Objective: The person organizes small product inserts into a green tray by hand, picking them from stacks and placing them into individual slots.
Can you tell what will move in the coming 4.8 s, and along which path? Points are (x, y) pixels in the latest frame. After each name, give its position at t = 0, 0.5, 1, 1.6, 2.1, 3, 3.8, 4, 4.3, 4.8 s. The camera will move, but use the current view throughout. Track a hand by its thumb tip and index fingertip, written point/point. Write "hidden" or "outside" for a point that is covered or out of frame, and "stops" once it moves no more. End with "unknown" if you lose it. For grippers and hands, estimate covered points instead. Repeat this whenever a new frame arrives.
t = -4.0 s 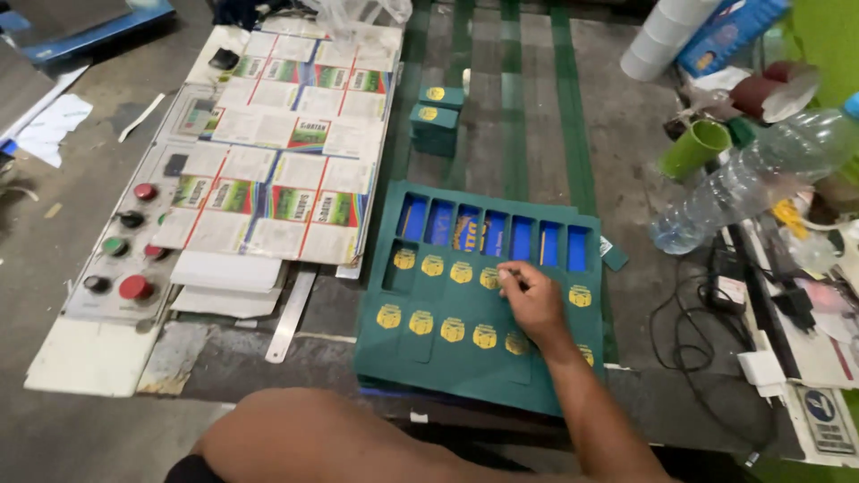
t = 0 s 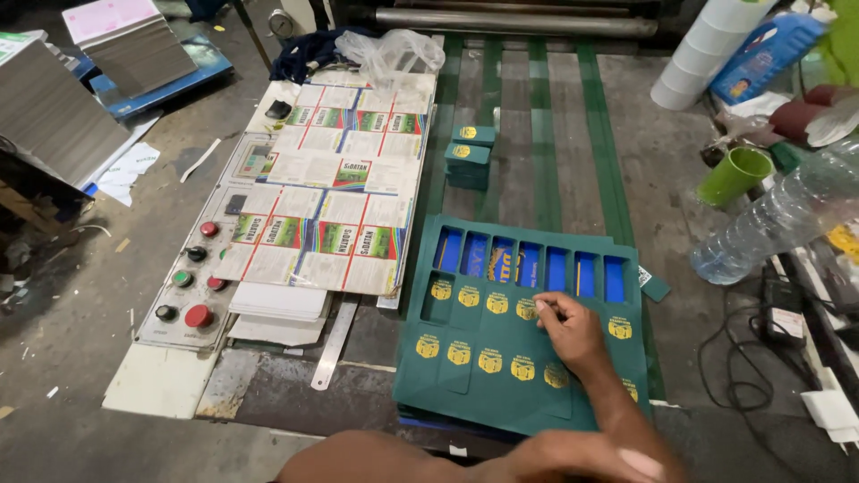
right hand: (538, 305)/(535, 300) (540, 306)/(536, 300) (537, 308)/(535, 303) (538, 305)/(535, 298) (679, 290)/(666, 281) (639, 347)/(643, 340) (619, 332)/(629, 341) (616, 334)/(632, 338) (614, 336)/(630, 337) (617, 329)/(630, 330)

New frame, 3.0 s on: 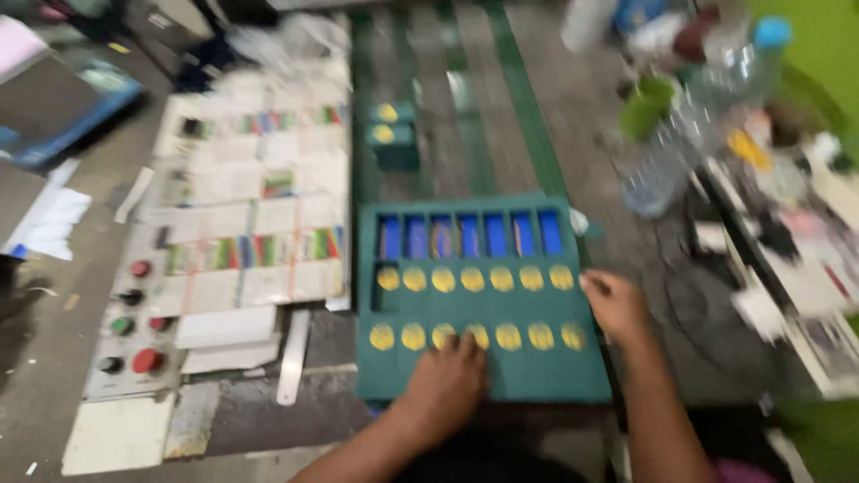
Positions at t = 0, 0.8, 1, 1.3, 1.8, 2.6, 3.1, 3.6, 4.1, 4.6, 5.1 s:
stack of green cards with yellow logo: (564, 288) (564, 288) (564, 288) (564, 288) (564, 288) (564, 288) (564, 288) (564, 288) (564, 288) (560, 263) (556, 263)
left hand: (485, 381)/(472, 357) (552, 267)/(536, 232) (554, 253)/(535, 242) (553, 237)/(532, 233) (554, 235)/(533, 230) (557, 238)/(533, 232) (551, 232)/(529, 219) (550, 234)/(529, 214) (545, 229)/(524, 209) (545, 222)/(528, 208) (545, 230)/(529, 215)
right hand: (583, 283)/(587, 275) (563, 274)/(575, 280) (561, 276)/(577, 276) (560, 279)/(576, 277) (564, 272)/(576, 270) (571, 267)/(576, 266) (579, 257)/(569, 263) (585, 262)/(570, 264) (579, 250)/(561, 254) (564, 258)/(556, 254) (555, 239)/(543, 252)

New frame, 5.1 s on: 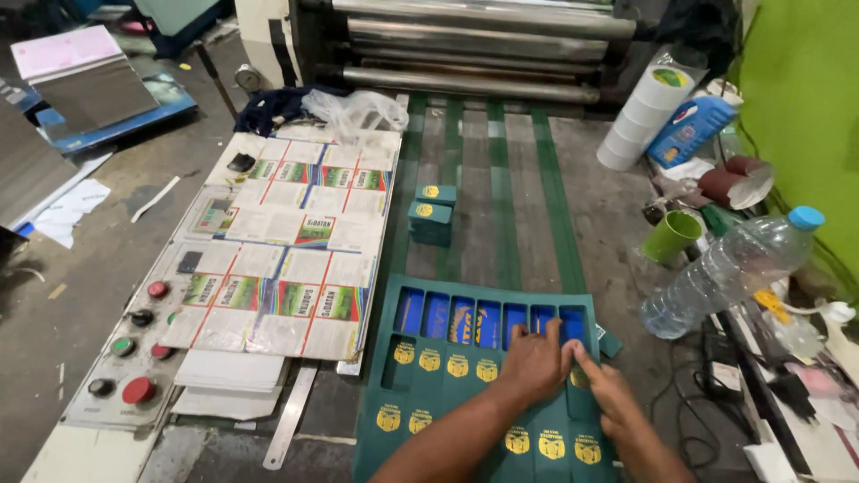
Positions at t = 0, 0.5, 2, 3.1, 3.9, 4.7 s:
stack of green cards with yellow logo: (578, 382) (588, 397) (586, 418) (507, 462) (504, 451) outside
left hand: (574, 347)/(558, 326) (576, 350)/(559, 326) (583, 394)/(562, 390) (485, 467)/(495, 435) (473, 471)/(478, 419) (459, 429)/(458, 454)
right hand: (578, 354)/(562, 363) (592, 355)/(583, 380) (600, 361)/(573, 362) (508, 471)/(513, 431) (522, 466)/(525, 425) outside/(512, 478)

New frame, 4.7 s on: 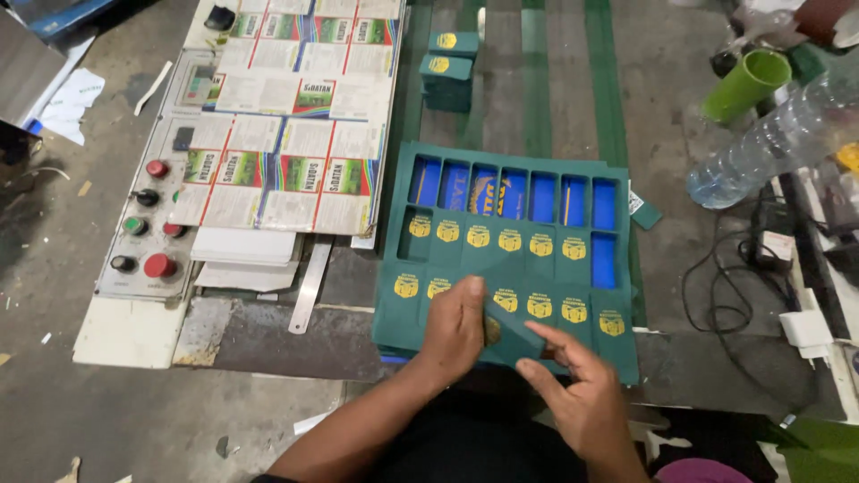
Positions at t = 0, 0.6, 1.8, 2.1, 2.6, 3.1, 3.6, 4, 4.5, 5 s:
stack of green cards with yellow logo: (511, 335) (513, 328) (516, 325) (532, 330) (553, 347) (569, 350) (574, 321) (563, 316) (547, 304) (538, 327)
left hand: (481, 280)/(481, 303) (480, 267)/(501, 301) (468, 266)/(487, 299) (481, 294)/(500, 306) (522, 336)/(531, 336) (528, 330)/(542, 333) (525, 294)/(548, 304) (517, 290)/(532, 308) (511, 285)/(520, 284) (506, 298)/(518, 286)
right hand: (527, 359)/(533, 324) (540, 339)/(532, 323) (543, 349)/(531, 315) (573, 328)/(558, 308) (589, 355)/(553, 320) (593, 343)/(560, 320) (603, 333)/(563, 315) (598, 327)/(564, 314) (570, 329)/(580, 304) (563, 349)/(554, 338)

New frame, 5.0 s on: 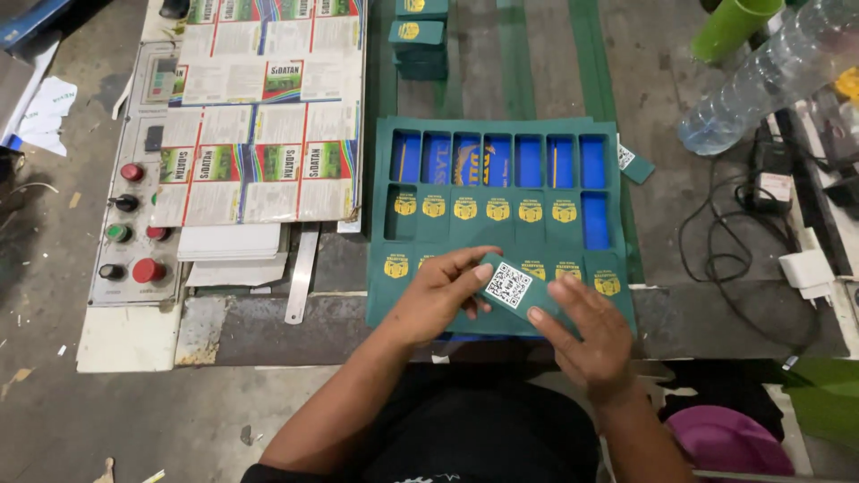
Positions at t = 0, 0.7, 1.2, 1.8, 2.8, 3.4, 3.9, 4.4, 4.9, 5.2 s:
stack of green cards with yellow logo: (523, 298) (530, 295) (532, 296) (560, 308) (566, 312) (569, 311) (522, 274) (515, 259) (509, 260) (508, 202)
left hand: (489, 271)/(502, 259) (501, 295)/(510, 279) (500, 287)/(509, 280) (515, 294)/(528, 291) (511, 292)/(538, 288) (508, 288)/(537, 292) (498, 280)/(495, 251) (482, 284)/(484, 238) (473, 265)/(481, 240) (456, 252)/(448, 215)
right hand: (550, 317)/(539, 307) (572, 284)/(552, 268) (567, 296)/(543, 273) (586, 297)/(554, 281) (587, 305)/(555, 284) (588, 301)/(554, 281) (540, 279)/(543, 258) (537, 286)/(543, 245) (534, 273)/(539, 245) (539, 213)/(539, 191)

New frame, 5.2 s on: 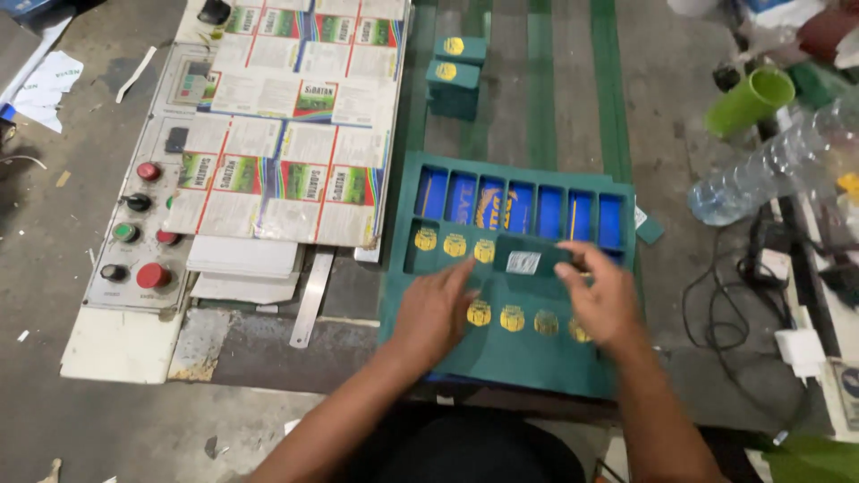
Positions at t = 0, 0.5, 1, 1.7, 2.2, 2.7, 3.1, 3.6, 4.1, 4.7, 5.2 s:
stack of green cards with yellow logo: (534, 258) (535, 105) (510, 48) (509, 62) (517, 73) stops
left hand: (476, 301)/(471, 262) (467, 312)/(464, 294) (472, 311)/(466, 295) (464, 308)/(462, 296) (470, 309)/(468, 286) (486, 305)/(484, 295) (575, 259)/(563, 205) (562, 242)/(555, 230) (572, 245)/(563, 226) (565, 228)/(562, 223) (568, 224)/(561, 224)
right hand: (559, 268)/(561, 246) (552, 111)/(552, 104) (533, 58)/(531, 41) (533, 87)/(520, 76) (600, 143)/(600, 127) (579, 269)/(592, 262) (583, 262)/(595, 249) (580, 261)/(594, 254) (582, 256)/(591, 256) (594, 233)/(578, 239) (601, 226)/(580, 250)

